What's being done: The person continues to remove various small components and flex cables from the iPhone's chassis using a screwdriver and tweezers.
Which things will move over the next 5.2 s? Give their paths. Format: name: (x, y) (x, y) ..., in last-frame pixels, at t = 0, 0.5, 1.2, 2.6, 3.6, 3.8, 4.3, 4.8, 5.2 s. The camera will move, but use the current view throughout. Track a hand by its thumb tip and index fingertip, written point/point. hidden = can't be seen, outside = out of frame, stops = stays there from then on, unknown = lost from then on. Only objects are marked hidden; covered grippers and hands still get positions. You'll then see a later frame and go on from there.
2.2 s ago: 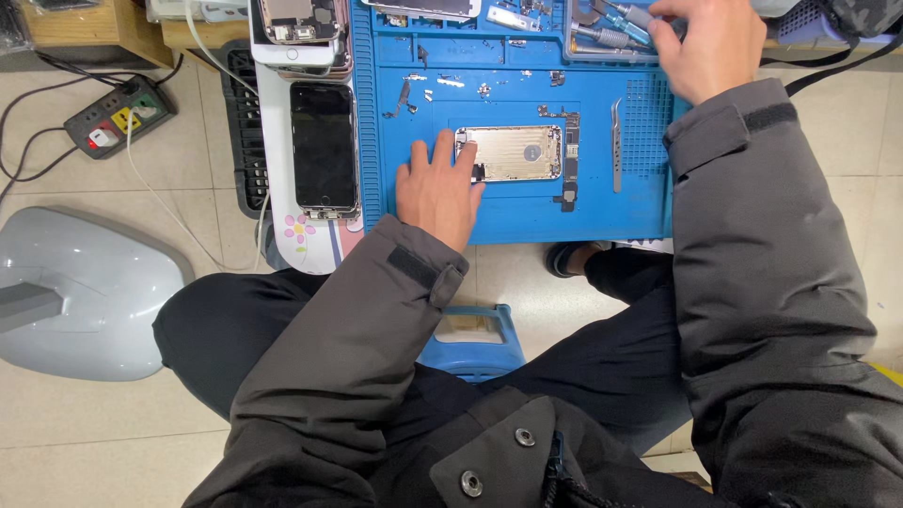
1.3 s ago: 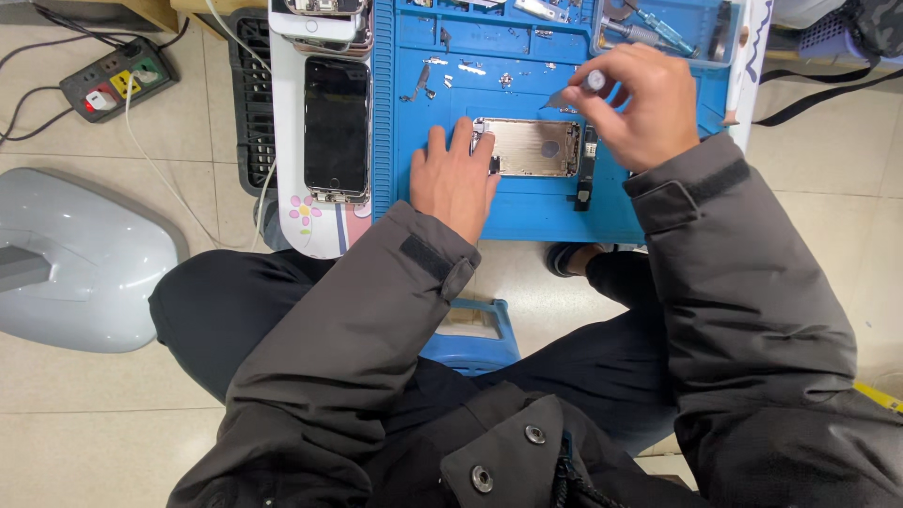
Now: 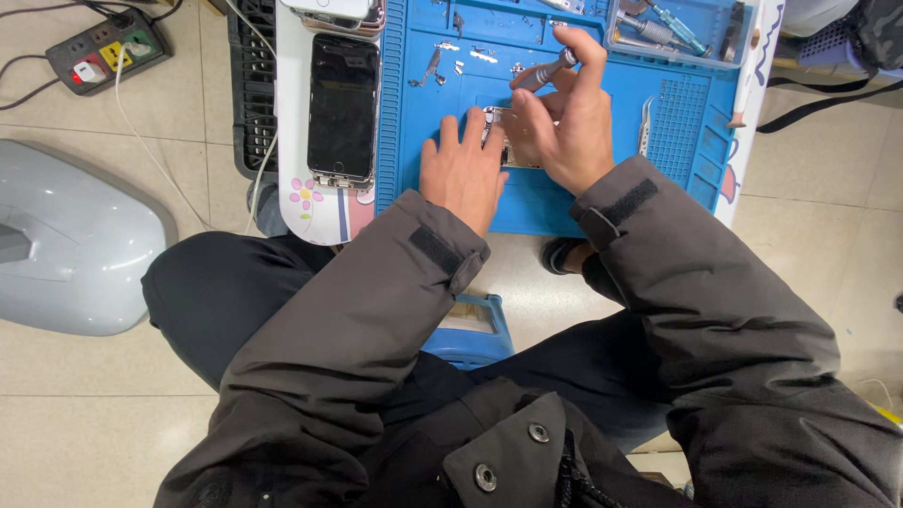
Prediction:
silver precision screwdriver: (542, 75) (533, 80) (519, 96) (536, 94) (553, 88) (555, 91) (553, 94) (582, 69) (574, 69)
left hand: (503, 176)/(494, 133) (504, 176)/(491, 136) (504, 175)/(492, 140) (505, 178)/(491, 136) (502, 131)/(495, 109) (505, 134)/(498, 115) (506, 127)/(502, 122) (507, 126)/(505, 122) (509, 122)/(508, 107)
right hand: (519, 93)/(556, 39) (514, 100)/(542, 47) (514, 101)/(516, 69) (521, 90)/(532, 83) (549, 80)/(559, 68) (549, 81)/(560, 66) (545, 86)/(557, 70) (567, 61)/(579, 52) (549, 81)/(574, 51)

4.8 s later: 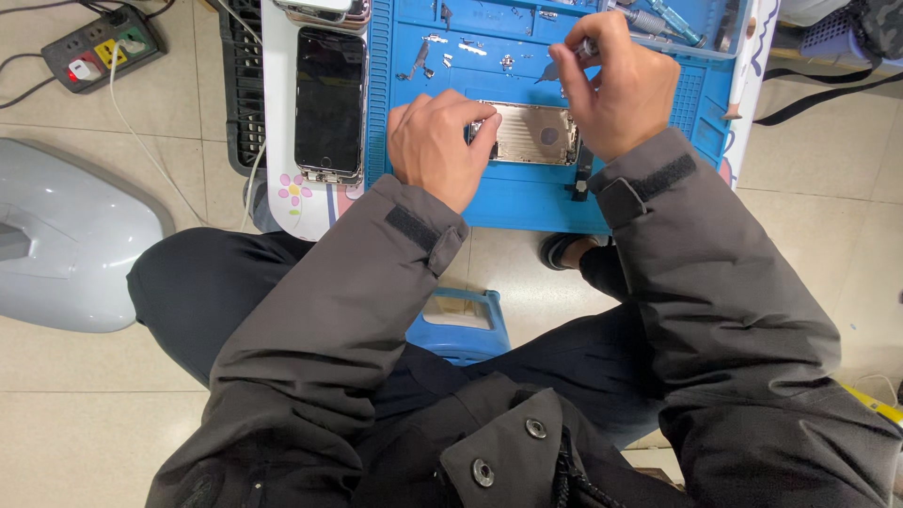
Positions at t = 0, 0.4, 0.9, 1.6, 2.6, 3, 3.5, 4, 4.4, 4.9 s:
silver precision screwdriver: (571, 59) (565, 60) (611, 68) (602, 73) (600, 74) (593, 73) (545, 77) (537, 80) stops
left hand: (497, 119)/(496, 114) (499, 115)/(498, 100) (519, 110)/(519, 101) (525, 119)/(527, 107) (525, 118)/(528, 108) (513, 128)/(501, 87) (498, 146)/(471, 106) stops
right hand: (556, 51)/(568, 42) (540, 72)/(564, 41) (588, 64)/(633, 39) (570, 67)/(623, 48) (569, 68)/(621, 50) (566, 67)/(618, 50) (524, 70)/(564, 62) (513, 78)/(550, 64) stops

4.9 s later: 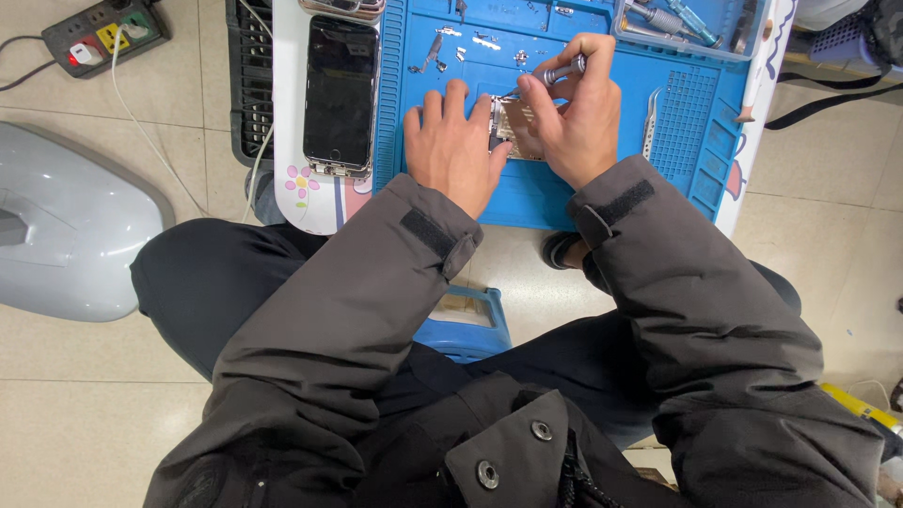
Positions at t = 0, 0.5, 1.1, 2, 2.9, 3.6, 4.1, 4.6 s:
silver precision screwdriver: (549, 79) (540, 81) (517, 78) (509, 81) (511, 76) (514, 80) (520, 74) (520, 85)
right hand: (524, 78)/(562, 65) (542, 71)/(544, 69) (533, 56)/(523, 58) (511, 59)/(502, 45) (507, 61)/(505, 51) (527, 53)/(517, 53) (511, 67)/(514, 55) (507, 79)/(518, 68)

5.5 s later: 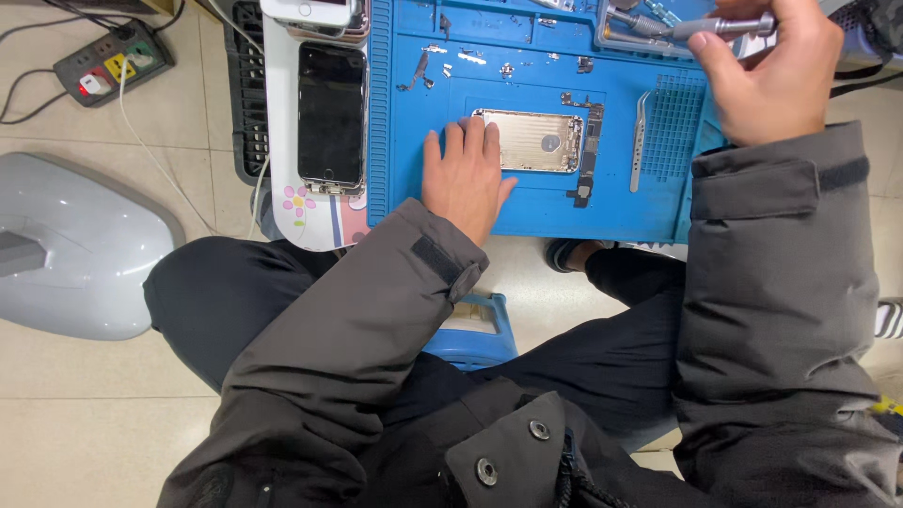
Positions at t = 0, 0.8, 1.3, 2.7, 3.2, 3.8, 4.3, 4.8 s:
silver precision screwdriver: (713, 28) (699, 18) (692, 18) hidden hidden hidden hidden hidden
left hand: (514, 182)/(483, 125) (505, 185)/(481, 124) (505, 187)/(484, 120) (486, 196)/(489, 154) (485, 190)/(484, 153) (465, 168)/(477, 159) (454, 158)/(465, 157) (447, 149)/(458, 157)
right hand: (695, 29)/outside (685, 7)/outside (693, 3)/outside (511, 166)/(507, 161) (505, 174)/(509, 172) (504, 155)/(494, 160) (475, 187)/(477, 187) (466, 187)/(486, 194)

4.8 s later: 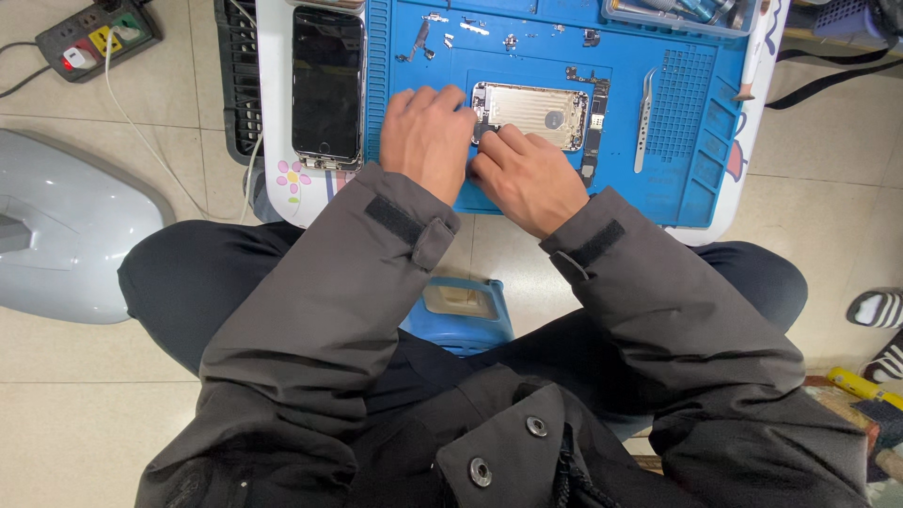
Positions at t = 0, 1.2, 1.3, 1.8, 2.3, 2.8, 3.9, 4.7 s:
curved metal tweezers: (642, 123) (642, 123) (642, 123) (648, 103) (653, 63) (575, 107) stops
tiny black phone component: hidden (521, 110) (531, 109) (523, 98) (515, 86) (519, 94) (531, 97) (533, 96)
left hand: (449, 127)/(460, 135) (511, 106)/(523, 126) (521, 109)/(534, 123) (528, 109)/(541, 117) (504, 88)/(523, 102) (510, 94)/(531, 108) (517, 100)/(537, 102) (520, 101)/(538, 105)
right hand: (468, 166)/(489, 174) (661, 77)/(670, 84) (653, 97)/(673, 114) (645, 116)/(652, 124) (657, 85)/(650, 61) (576, 113)/(581, 93) stops

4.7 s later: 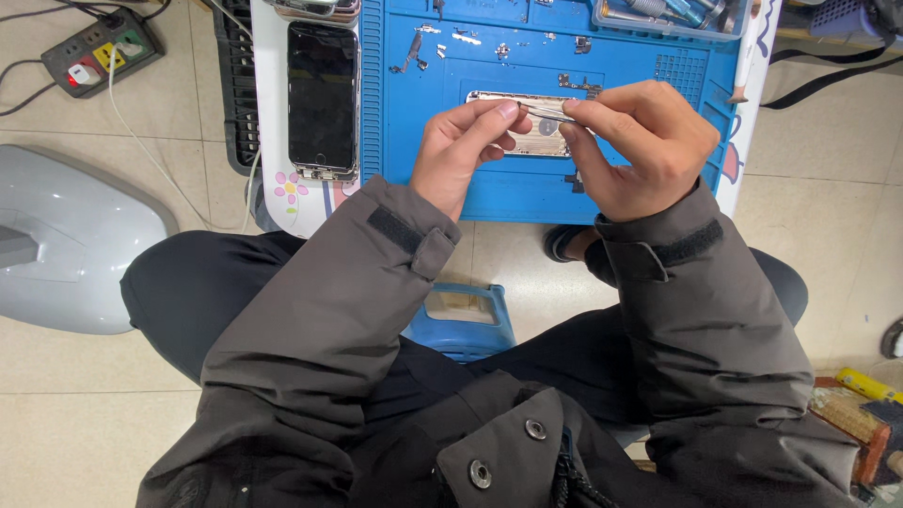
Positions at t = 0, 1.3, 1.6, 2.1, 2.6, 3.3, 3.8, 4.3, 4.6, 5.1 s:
curved metal tweezers: (563, 117) (553, 103) (512, 100) (494, 109) stops
tiny black phone component: (521, 104) (512, 95) (486, 96) (475, 108) (473, 108) (473, 107) hidden hidden hidden hidden
left hand: (508, 110)/(527, 113) (496, 107)/(509, 122) (479, 145)/(455, 119) (478, 152)/(456, 132) (482, 151)/(456, 135) (490, 163)/(464, 113) (489, 167)/(472, 111) (488, 174)/(473, 111) (489, 183)/(472, 113) (492, 185)/(472, 114)
right hand: (566, 118)/(570, 105) (557, 106)/(561, 92) (521, 95)/(518, 99) (504, 105)/(504, 111) stops

